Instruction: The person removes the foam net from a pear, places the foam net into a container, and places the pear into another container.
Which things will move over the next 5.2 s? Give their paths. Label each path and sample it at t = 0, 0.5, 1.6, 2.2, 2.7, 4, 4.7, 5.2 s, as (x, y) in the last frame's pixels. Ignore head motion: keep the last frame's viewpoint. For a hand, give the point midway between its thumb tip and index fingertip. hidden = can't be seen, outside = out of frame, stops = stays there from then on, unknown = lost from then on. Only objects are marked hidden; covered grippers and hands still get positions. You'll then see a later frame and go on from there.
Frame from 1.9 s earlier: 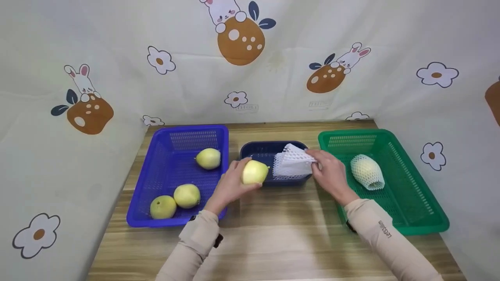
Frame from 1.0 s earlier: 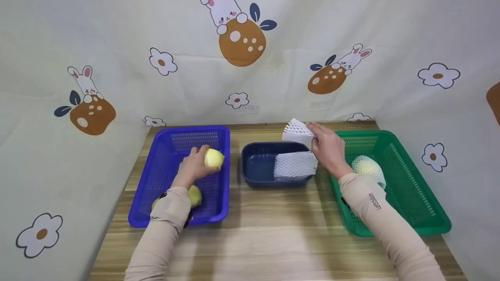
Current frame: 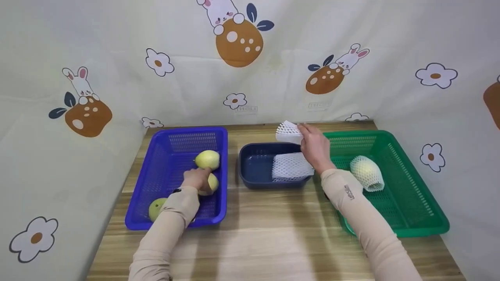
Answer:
yellow pear: (209, 184) (211, 185) (210, 183) (211, 182) (197, 179) stops
white foam net: (289, 133) (285, 140) (289, 159) (284, 158) (291, 161) stops
left hand: (207, 186) (210, 185) (207, 182) (206, 182) (210, 167) (234, 176) stops
right hand: (299, 133) (293, 140) (281, 171) (282, 160) (315, 142) (356, 157) (356, 169) (357, 169)

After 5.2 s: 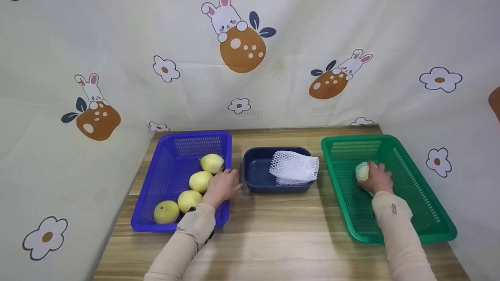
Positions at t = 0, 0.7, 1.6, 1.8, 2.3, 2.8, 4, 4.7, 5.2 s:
yellow pear: (364, 174) (337, 146) (279, 207) (279, 206) (280, 206) (280, 208) stops
white foam net: (363, 173) (334, 145) (277, 206) (278, 204) (278, 205) (279, 206) (284, 208) stops
left hand: (236, 181) (236, 182) (237, 182) (237, 182) (253, 186) (265, 202) (274, 206) (273, 208) (277, 210)
right hand: (361, 174) (334, 148) (277, 211) (278, 209) (278, 209) (278, 210) (285, 213) stops

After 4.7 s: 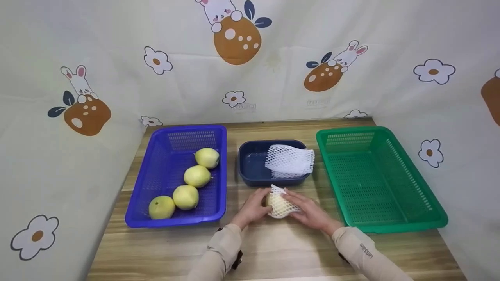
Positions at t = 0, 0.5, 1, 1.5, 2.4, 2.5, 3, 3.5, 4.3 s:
yellow pear: (278, 204) (278, 203) (277, 202) (273, 202) (268, 202) (267, 200) (264, 189) (231, 163) (194, 162)
white foam net: (282, 202) (282, 203) (283, 203) (282, 203) (285, 201) (284, 200) (289, 180) (309, 144) (309, 125)
left hand: (270, 201) (274, 203) (273, 203) (271, 204) (267, 204) (266, 204) (262, 189) (231, 165) (194, 163)
right hand: (283, 208) (282, 208) (284, 205) (284, 206) (287, 200) (287, 200) (296, 183) (317, 145) (315, 126)

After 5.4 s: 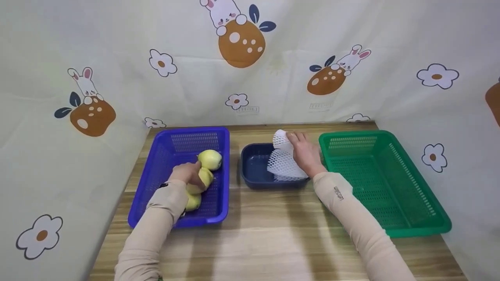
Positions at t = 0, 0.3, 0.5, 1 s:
white foam net: (283, 141) (284, 147) (289, 152) (291, 158)
left hand: (199, 179) (204, 182) (206, 184) (208, 185)
right hand: (289, 141) (284, 150) (283, 157) (284, 160)

